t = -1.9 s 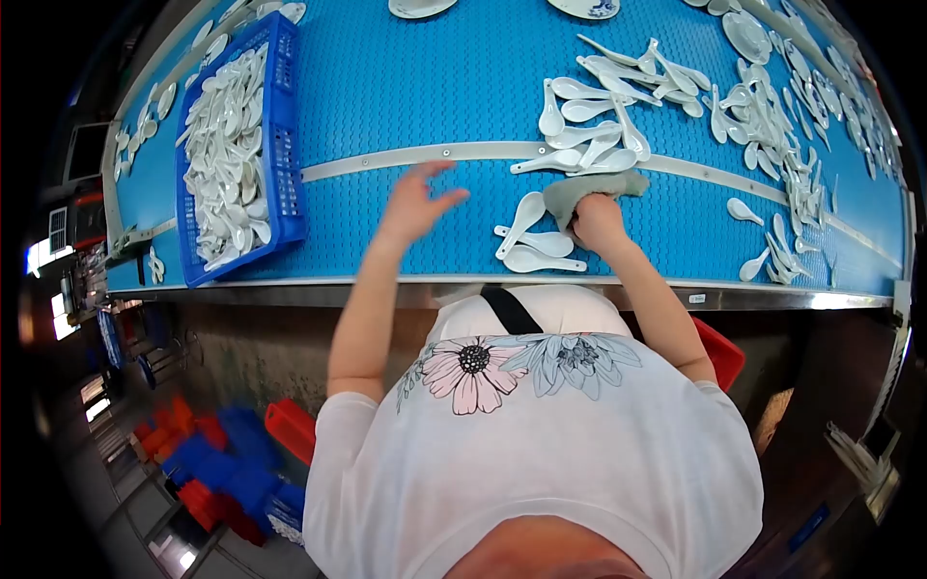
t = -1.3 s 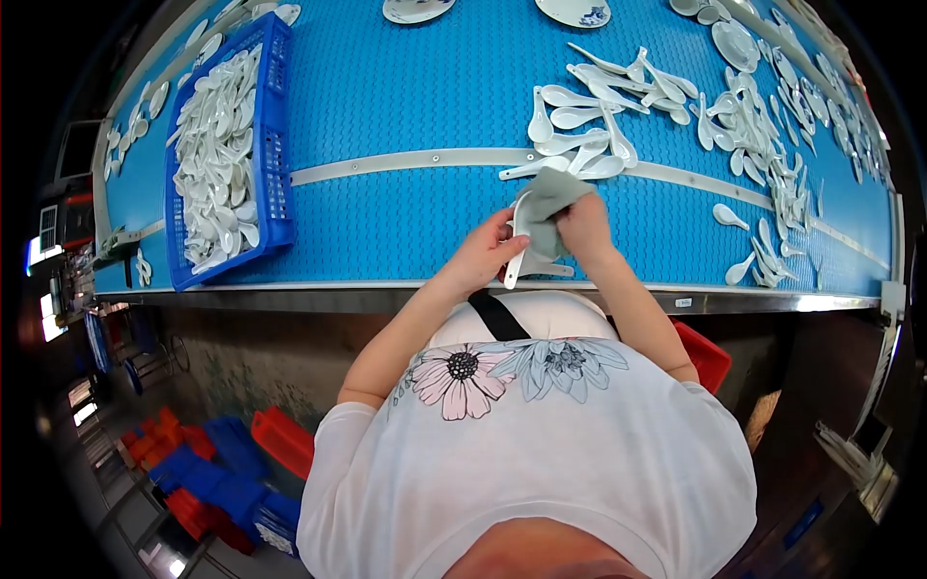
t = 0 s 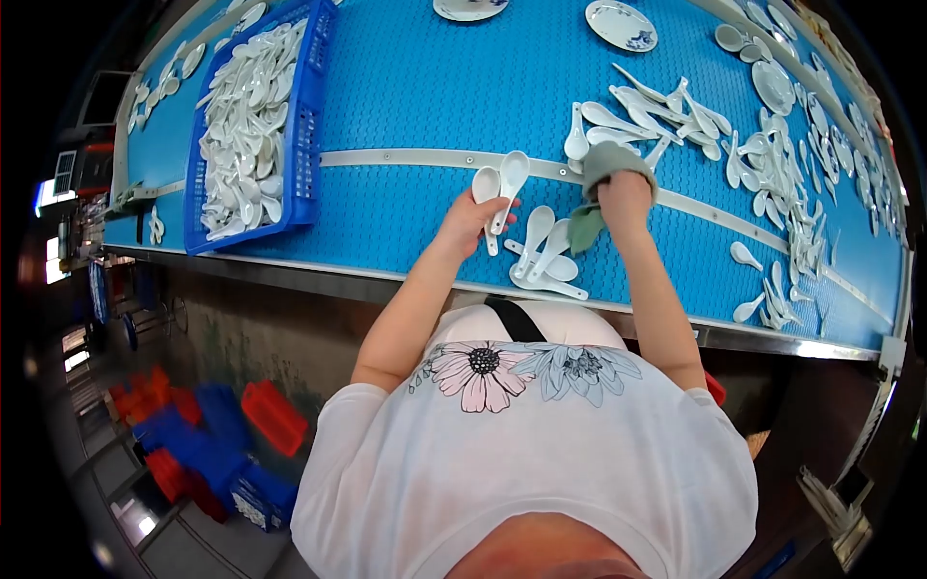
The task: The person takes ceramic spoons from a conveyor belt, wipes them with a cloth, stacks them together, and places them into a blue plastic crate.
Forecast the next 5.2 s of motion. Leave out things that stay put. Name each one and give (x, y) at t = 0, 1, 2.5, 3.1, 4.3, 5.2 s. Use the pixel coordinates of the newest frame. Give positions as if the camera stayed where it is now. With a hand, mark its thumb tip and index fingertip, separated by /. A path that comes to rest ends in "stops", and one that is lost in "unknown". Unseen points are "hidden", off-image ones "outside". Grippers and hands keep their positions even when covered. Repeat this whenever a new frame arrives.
green-grey cloth: (608, 177) (572, 175) (702, 244) (702, 244) (616, 241) (614, 213)
bunch of white ceramic spoons: (498, 190) (457, 200) (397, 168) hidden hidden hidden
bunch of white ceramic spoons: (543, 258) (543, 258) (543, 258) (543, 258) (545, 262) (518, 229)
white ceramic spoon: hidden hidden (589, 233) (629, 248) hidden hidden
left hand: (506, 201)/(507, 191) (461, 204)/(455, 201) (401, 164)/(393, 161) (400, 144)/(386, 121) (521, 281)/(522, 253) (526, 236)/(530, 230)
right hand: (593, 184)/(590, 177) (574, 176)/(570, 159) (591, 235)/(601, 228) (629, 245)/(632, 239) (578, 250)/(592, 232) (631, 182)/(649, 172)

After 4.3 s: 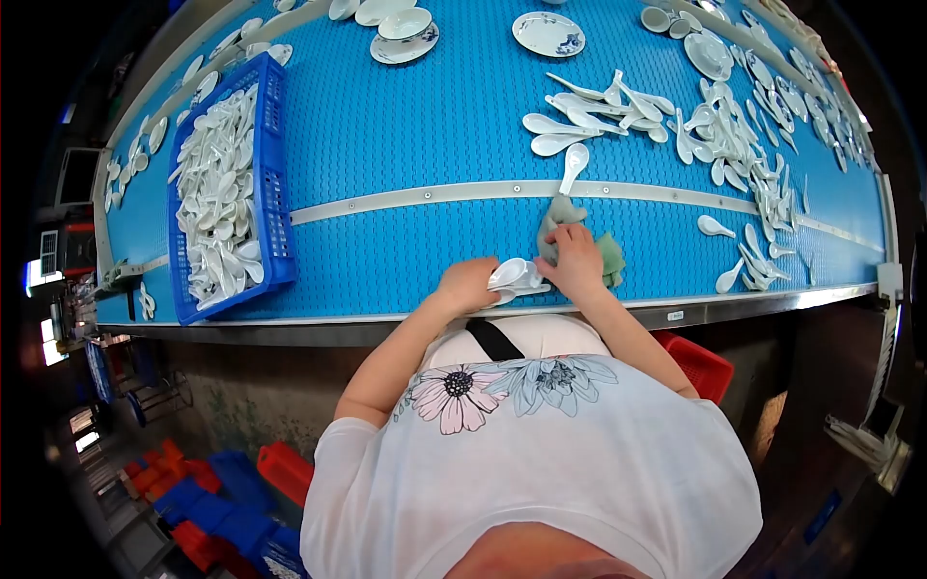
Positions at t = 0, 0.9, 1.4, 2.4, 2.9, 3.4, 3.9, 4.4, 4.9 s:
green-grey cloth: (579, 243) (569, 216) (604, 227) stops
bunch of white ceramic spoons: (516, 278) (482, 252) (255, 189) hidden hidden hidden hidden hidden hidden
white ceramic spoon: (574, 165) (574, 165) (564, 167) (648, 266) (619, 254) (620, 224) (554, 362) (601, 342) (639, 324)
pair of white ceramic spoons: (552, 135) (552, 135) (552, 135) (566, 138) (490, 189) (434, 320) (425, 465) (430, 470) (442, 300)
left hand: (496, 300)/(493, 274) (491, 257)/(496, 251) (230, 185)/(248, 173) (550, 158)/(554, 126) (483, 213)/(483, 204) (447, 351)/(443, 342) (436, 480)/(431, 472) (444, 487)/(442, 481) (449, 335)/(436, 329)
right hand: (544, 260)/(553, 240) (575, 183)/(592, 169) (580, 175)/(591, 164) (665, 277)/(673, 277) (646, 277)/(656, 278) (660, 290)/(664, 283) (581, 402)/(578, 395) (570, 403)/(557, 386) (600, 263)/(606, 244)

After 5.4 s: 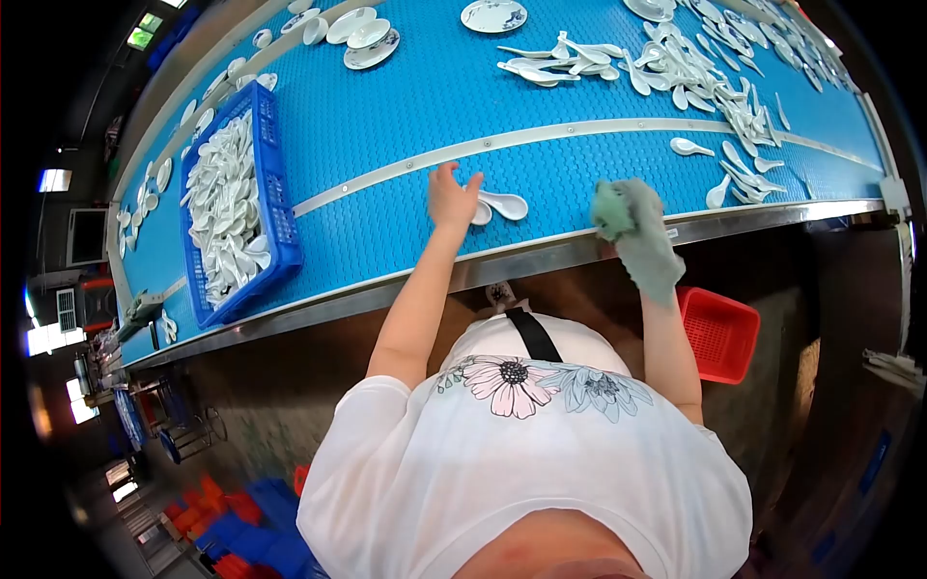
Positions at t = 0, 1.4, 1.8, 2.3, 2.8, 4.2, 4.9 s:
green-grey cloth: (634, 232) (596, 183) (595, 182) (601, 186) stops
white ceramic spoon: (655, 285) (655, 285) (655, 285) (655, 285) (655, 285) (611, 327) hidden
left hand: (480, 177)/(457, 168) (485, 181)/(473, 181) (200, 210)/(197, 257) (602, 188)/(594, 156) (704, 233)/(717, 199) (697, 229)/(668, 190) (711, 239)/(711, 203)
right hand: (625, 209)/(617, 194) (592, 190)/(594, 183) (591, 189)/(594, 186) (618, 214)/(623, 201) (643, 380)/(644, 377) (593, 332)/(594, 335) (603, 355)/(603, 355)

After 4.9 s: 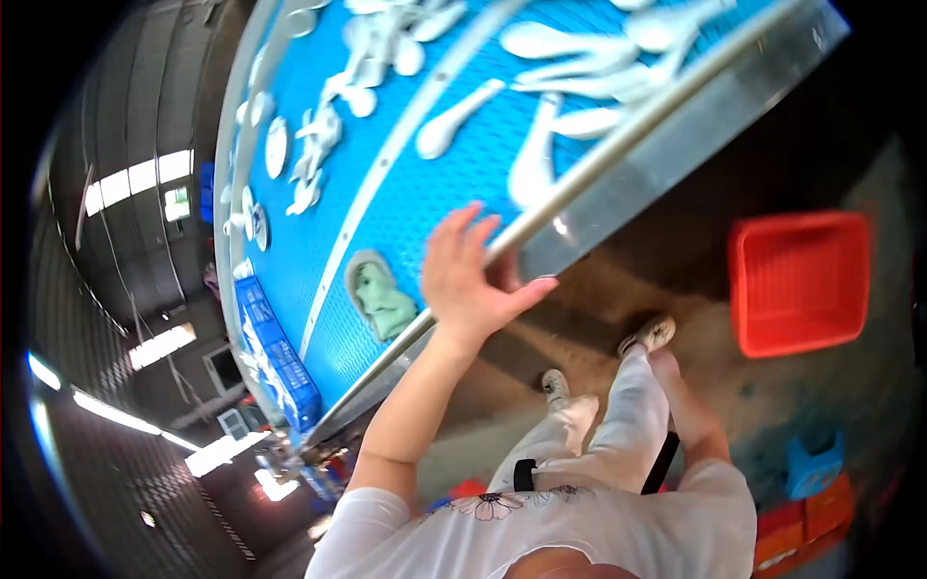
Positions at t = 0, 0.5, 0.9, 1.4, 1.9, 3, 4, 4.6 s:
green-grey cloth: (380, 295) (380, 295) (375, 295) (403, 236) outside (338, 280) (355, 275) (355, 275)
left hand: (552, 280)/(496, 222) (487, 287)/(472, 257) (307, 291)/(292, 278) (341, 286)/(323, 269) (335, 285)/(319, 271) (401, 479)/(412, 470) (471, 507)/(477, 497) (439, 480)/(443, 471)
right hand: (650, 357)/(651, 355) (597, 324)/(604, 310) (345, 342)/(326, 324) (324, 243)/(332, 219) (420, 39)/(417, 8) (265, 326)/(283, 297) (418, 394)/(449, 375) (425, 418)/(432, 400)

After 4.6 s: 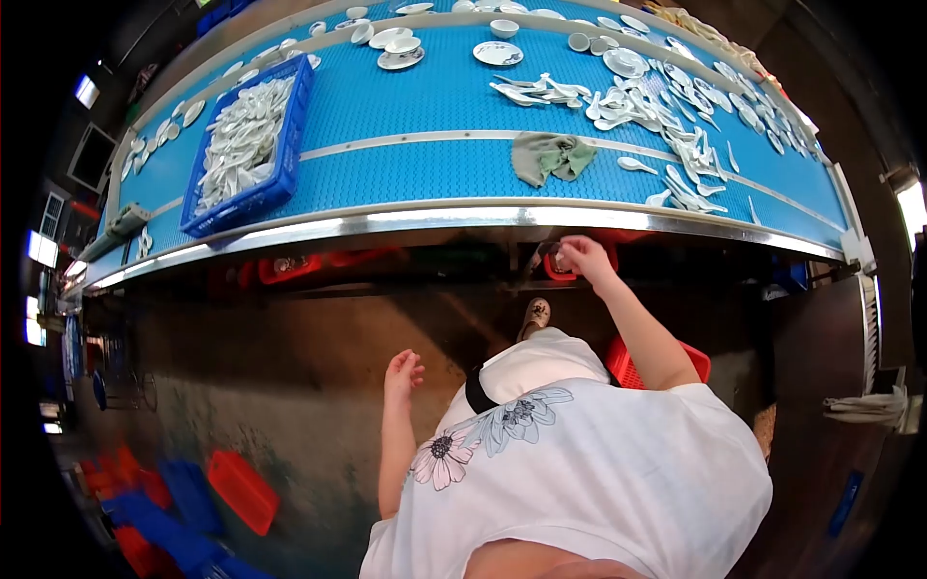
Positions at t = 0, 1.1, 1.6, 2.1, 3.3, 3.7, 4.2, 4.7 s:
green-grey cloth: (552, 158) (596, 129) (555, 69) (530, 90) (489, 131) (505, 110) (512, 114) (487, 129)
bunch of white ceramic spoons: hidden hidden hidden hidden (425, 174) (423, 145) (418, 164) (414, 173)
white ceramic spoon: hidden hidden (511, 89) (468, 136) (461, 120) stops
white ceramic spoon: hidden hidden (503, 89) (454, 126) stops
white ceramic spoon: hidden hidden hidden (511, 107) (491, 89) (490, 101) (508, 103) (503, 106)
left hand: (411, 354)/(410, 351) (531, 127)/(516, 117) (533, 104)/(526, 90) (478, 147)/(479, 134) (402, 155)/(430, 149) (391, 127)/(425, 119) (430, 145)/(429, 154) (407, 160)/(407, 166)
right hand: (564, 246)/(561, 243) (619, 127)/(596, 127) (542, 85)/(546, 80) (530, 118)/(529, 106) (502, 118)/(501, 117) (502, 132)/(505, 115) (508, 137)/(519, 131) (489, 152)/(482, 145)

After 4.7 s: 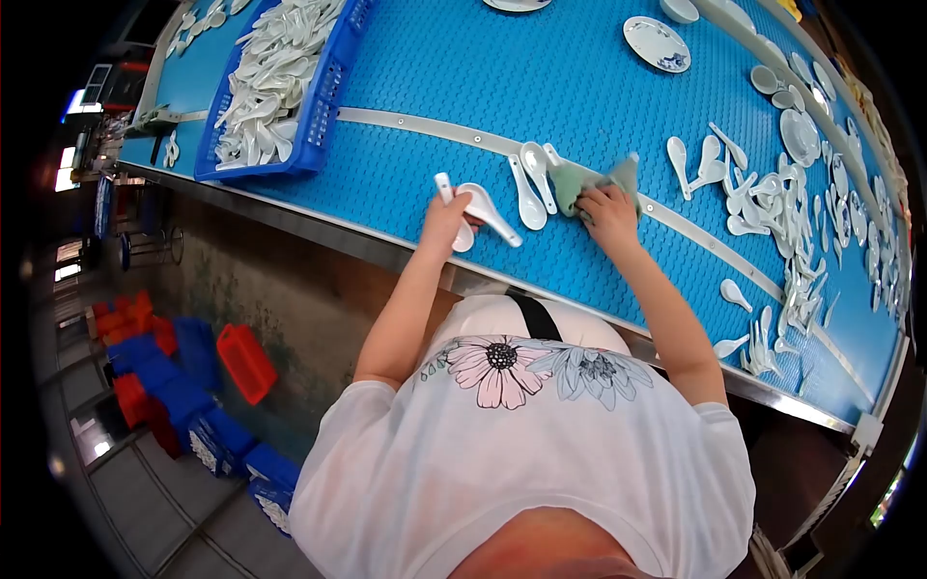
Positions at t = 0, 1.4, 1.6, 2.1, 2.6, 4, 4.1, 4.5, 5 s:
green-grey cloth: (594, 184) (569, 192) (580, 216) (575, 263) (545, 217) (735, 185) (727, 196) (691, 188) (718, 134)
bunch of white ceramic spoons: (472, 211) (457, 215) (500, 233) (539, 232) (513, 206) (519, 197) stops
white ceramic spoon: (632, 161) (628, 204) (628, 204) (628, 204) (628, 204) hidden hidden hidden hidden
white ceramic spoon: (730, 146) (730, 146) (730, 146) (730, 146) (730, 146) (730, 146) (730, 146) (730, 146) (696, 178)
left hand: (468, 193)/(468, 193) (469, 218)/(467, 189) (504, 251)/(510, 214) (562, 223)/(565, 225) (516, 181)/(549, 203) (526, 202)/(519, 189) stops
right hand: (582, 216)/(578, 202) (552, 218)/(556, 206) (566, 248)/(565, 227) (569, 241)/(580, 239) (552, 277)/(549, 259) (724, 192)/(737, 190) (715, 199)/(727, 193) (685, 179)/(690, 180) (712, 147)/(727, 137)

